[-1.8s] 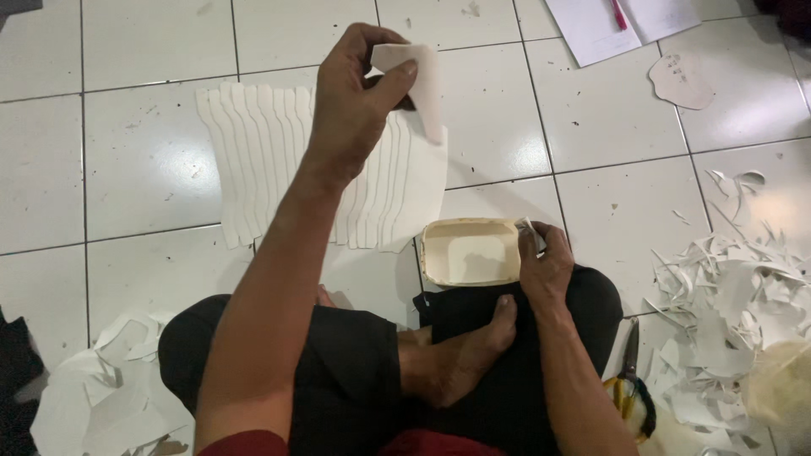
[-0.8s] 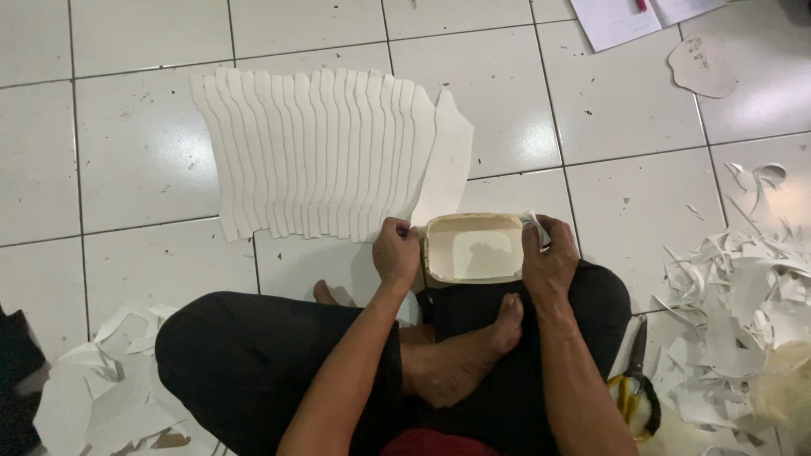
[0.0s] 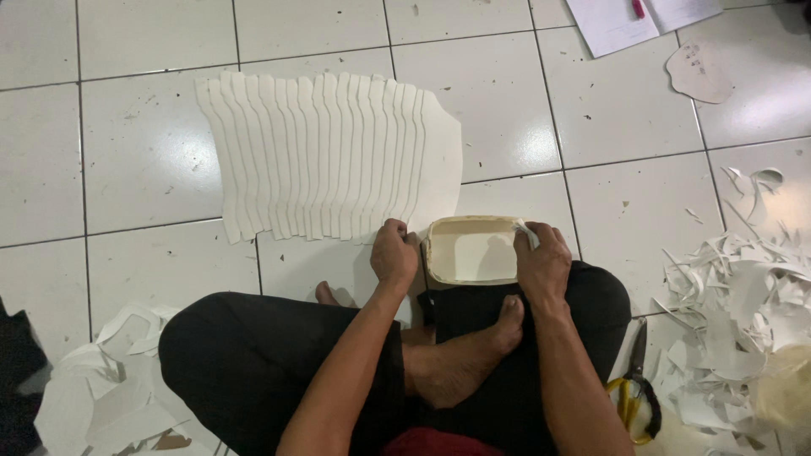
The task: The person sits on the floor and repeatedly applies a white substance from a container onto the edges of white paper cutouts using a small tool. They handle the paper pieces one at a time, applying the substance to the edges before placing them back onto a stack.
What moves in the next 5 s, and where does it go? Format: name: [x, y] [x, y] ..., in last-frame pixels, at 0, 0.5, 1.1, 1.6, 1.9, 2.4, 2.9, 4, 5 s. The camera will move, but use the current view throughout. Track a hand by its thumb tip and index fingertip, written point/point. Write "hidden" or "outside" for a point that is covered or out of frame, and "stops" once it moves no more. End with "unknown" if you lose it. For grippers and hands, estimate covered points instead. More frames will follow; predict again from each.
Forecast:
long white paper cutout: [438, 160] [442, 153] [442, 150] [443, 146] [449, 145] [444, 146] [443, 147] [443, 154] [443, 154]
left hand: [410, 235]/[404, 233] [437, 203]/[437, 180] [441, 204]/[441, 177] [441, 198]/[441, 171] [439, 198]/[444, 173] [439, 198]/[441, 173] [443, 197]/[433, 181] [354, 192]/[349, 208] [104, 386]/[90, 381]

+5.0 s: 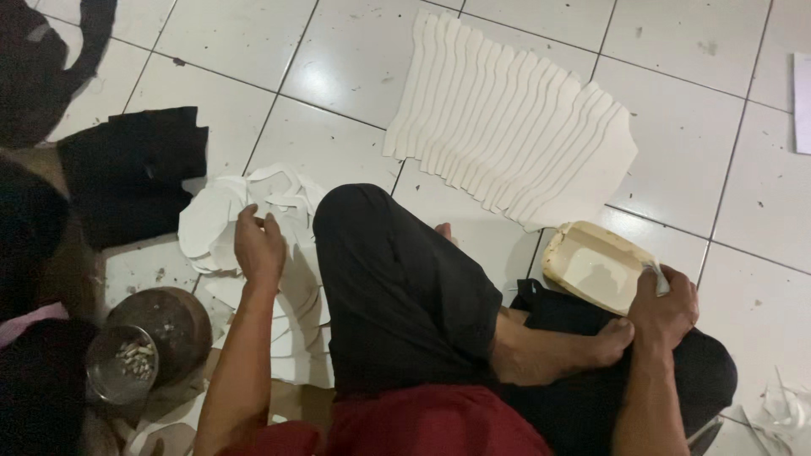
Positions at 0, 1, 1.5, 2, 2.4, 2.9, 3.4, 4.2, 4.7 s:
cream plastic glue container: [598, 267] [602, 280] [602, 280] [601, 278] [602, 278] [609, 278] [624, 279] stops
small folded white glue applicator: [659, 279] [666, 296] [667, 290] [668, 294] [671, 297] [684, 296] [547, 280] [562, 253] [596, 277]
bunch of small curved white cutouts: [276, 193] [304, 201] [333, 126] [525, 244] [519, 238] [523, 226] stops
small U-shaped white cutout: hidden hidden hidden hidden hidden hidden [524, 259] [536, 251] [549, 235]
left hand: [266, 215]/[255, 206] [340, 210]/[337, 203] [336, 141]/[335, 116] [529, 277]/[510, 249] [494, 231]/[491, 198] [485, 207]/[496, 205] [528, 241]/[546, 239] [525, 272]/[519, 268] [542, 255]/[552, 237]
right hand: [653, 275]/[661, 269] [656, 289]/[669, 286] [656, 285]/[668, 281] [660, 287]/[671, 283] [665, 288]/[676, 283] [673, 285]/[684, 280] [536, 284]/[536, 273] [560, 254]/[555, 250] [594, 279]/[596, 272]

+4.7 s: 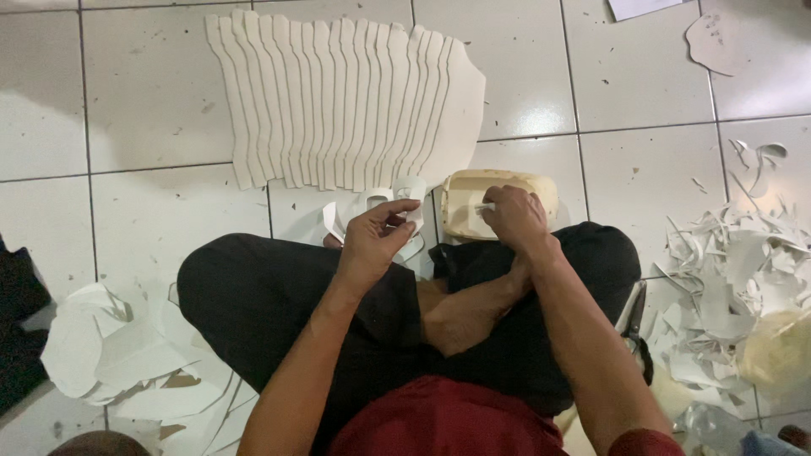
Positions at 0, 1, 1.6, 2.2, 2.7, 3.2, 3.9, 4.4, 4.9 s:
small folded white glue applicator: [487, 208] [475, 222] [480, 228] [473, 216] [481, 213] [490, 219] [483, 218] [486, 215] [494, 213]
small U-shaped white cutout: [411, 203] [445, 199] [448, 202] [450, 209] [437, 213] [444, 213] [450, 221] [430, 219] [443, 214]
left hand: [413, 225]/[414, 202] [443, 220]/[452, 192] [445, 223]/[453, 193] [446, 240]/[450, 199] [440, 221]/[442, 196] [441, 215]/[447, 194] [446, 225]/[453, 199] [430, 220]/[440, 204] [435, 218]/[449, 195]
right hand: [485, 211]/[486, 203] [470, 228]/[472, 213] [472, 230]/[474, 220] [468, 217]/[471, 207] [485, 215]/[482, 211] [479, 217]/[481, 203] [474, 216]/[477, 207] [491, 217]/[489, 211] [485, 214]/[486, 200]

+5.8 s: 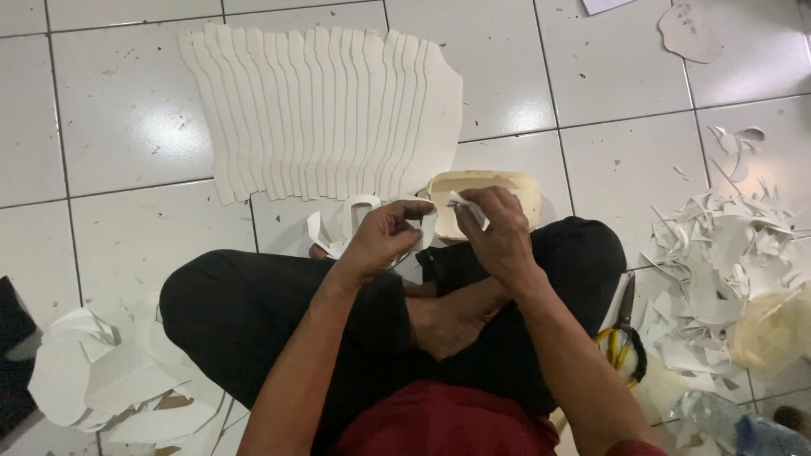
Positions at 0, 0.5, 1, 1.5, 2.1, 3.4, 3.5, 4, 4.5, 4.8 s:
small folded white glue applicator: [468, 208] [464, 217] [484, 202] [457, 222] [462, 219] [454, 228] [457, 224] [464, 220] [471, 218] [465, 215]
small U-shaped white cutout: [424, 225] [410, 213] [417, 215] [428, 220] [430, 224] [431, 212] [433, 216] [438, 222] stops
left hand: [421, 235]/[429, 206] [410, 220]/[414, 200] [417, 213]/[419, 193] [426, 220]/[431, 194] [428, 226]/[432, 201] [425, 229]/[432, 200] [428, 230]/[437, 199] [429, 241]/[436, 206] stops
right hand: [459, 209]/[461, 197] [474, 217]/[468, 215] [476, 203]/[480, 192] [453, 222]/[451, 211] [455, 216]/[456, 206] [448, 228]/[446, 216] [451, 223]/[448, 211] [455, 217]/[454, 208] [465, 214]/[467, 207] [457, 214]/[462, 206]

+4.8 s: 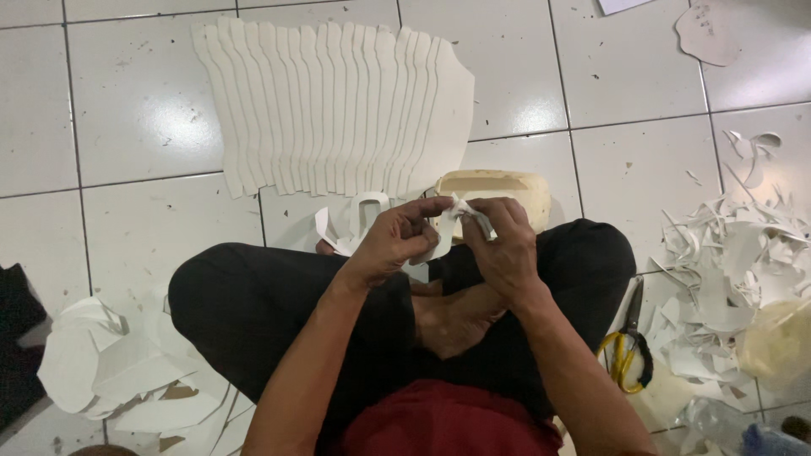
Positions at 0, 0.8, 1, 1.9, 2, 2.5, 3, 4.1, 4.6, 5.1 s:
small folded white glue applicator: [475, 217] [486, 207] [489, 207] [489, 206] [487, 206] [476, 209] [467, 214] [457, 227] [467, 232] [479, 211]
small U-shaped white cutout: [445, 227] [169, 175] [185, 182] [197, 190] stops
small U-shaped white cutout: hidden hidden hidden [376, 205] [375, 205] [384, 211] [380, 221] [434, 202] [443, 211] [441, 218]
left hand: [435, 243]/[445, 206] [169, 181]/[142, 163] [176, 191]/[153, 174] [395, 220]/[379, 220] [397, 224]/[380, 220] [385, 227]/[386, 219] [384, 232]/[382, 222] [434, 231]/[436, 198] [436, 238]/[443, 201] [437, 246]/[442, 202]
right hand: [466, 215]/[473, 207] [477, 208]/[483, 196] [484, 205]/[487, 197] [480, 205]/[488, 196] [480, 206]/[486, 196] [467, 215]/[475, 196] [470, 218]/[470, 211] [450, 232]/[453, 218] [458, 231]/[459, 222] [470, 212]/[476, 202]

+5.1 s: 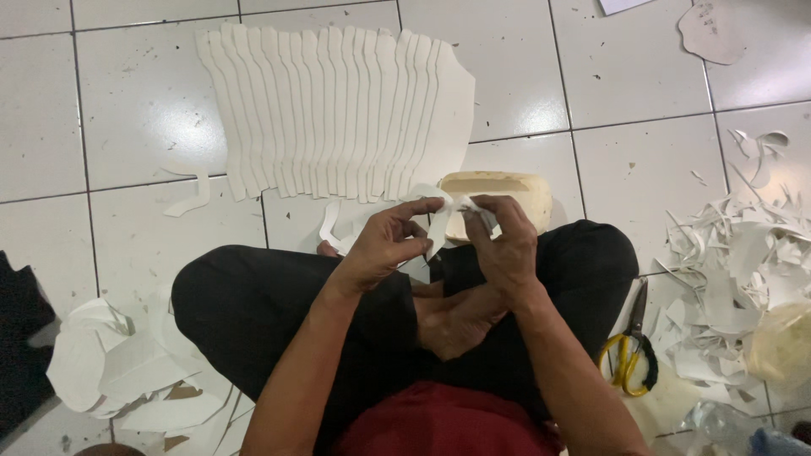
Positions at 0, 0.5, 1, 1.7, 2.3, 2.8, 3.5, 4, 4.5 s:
small folded white glue applicator: [476, 210] [470, 218] [452, 226] [479, 206] [474, 217] [461, 228] [454, 238] [474, 203] [469, 214]
small U-shaped white cutout: [438, 218] [421, 215] [431, 221] [418, 227] [421, 219] [434, 219] [437, 222] [420, 224] [421, 217]
left hand: [434, 246]/[439, 202] [417, 218]/[420, 194] [429, 217]/[433, 194] [417, 221]/[427, 208] [415, 224]/[423, 204] [421, 229]/[434, 205] [430, 234]/[440, 204] [419, 223]/[427, 208] [416, 225]/[421, 201]
right hand: [468, 212]/[474, 202] [476, 223]/[475, 215] [449, 228]/[448, 216] [468, 206]/[473, 194] [480, 222]/[477, 213] [456, 229]/[455, 218] [446, 240]/[448, 229] [464, 204]/[471, 196] [472, 218]/[473, 212]

